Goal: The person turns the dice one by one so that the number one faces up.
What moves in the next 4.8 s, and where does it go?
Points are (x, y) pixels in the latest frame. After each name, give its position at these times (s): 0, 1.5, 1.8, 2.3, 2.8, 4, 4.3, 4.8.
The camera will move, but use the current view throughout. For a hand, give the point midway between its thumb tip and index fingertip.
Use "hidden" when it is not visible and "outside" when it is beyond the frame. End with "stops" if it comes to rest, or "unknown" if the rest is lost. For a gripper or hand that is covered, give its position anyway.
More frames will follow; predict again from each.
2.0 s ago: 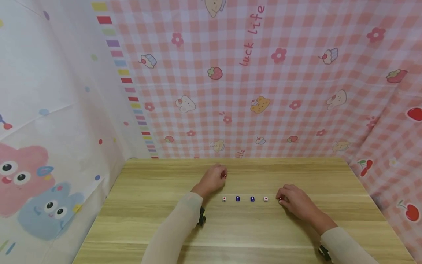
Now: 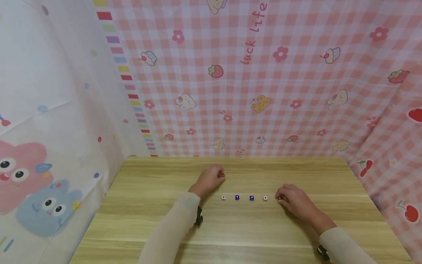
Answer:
red die: (222, 175) (221, 177) (220, 178) (216, 182) (213, 190) (213, 197) stops
left hand: (223, 175) (221, 176) (220, 177) (216, 182) (212, 189) (212, 195) stops

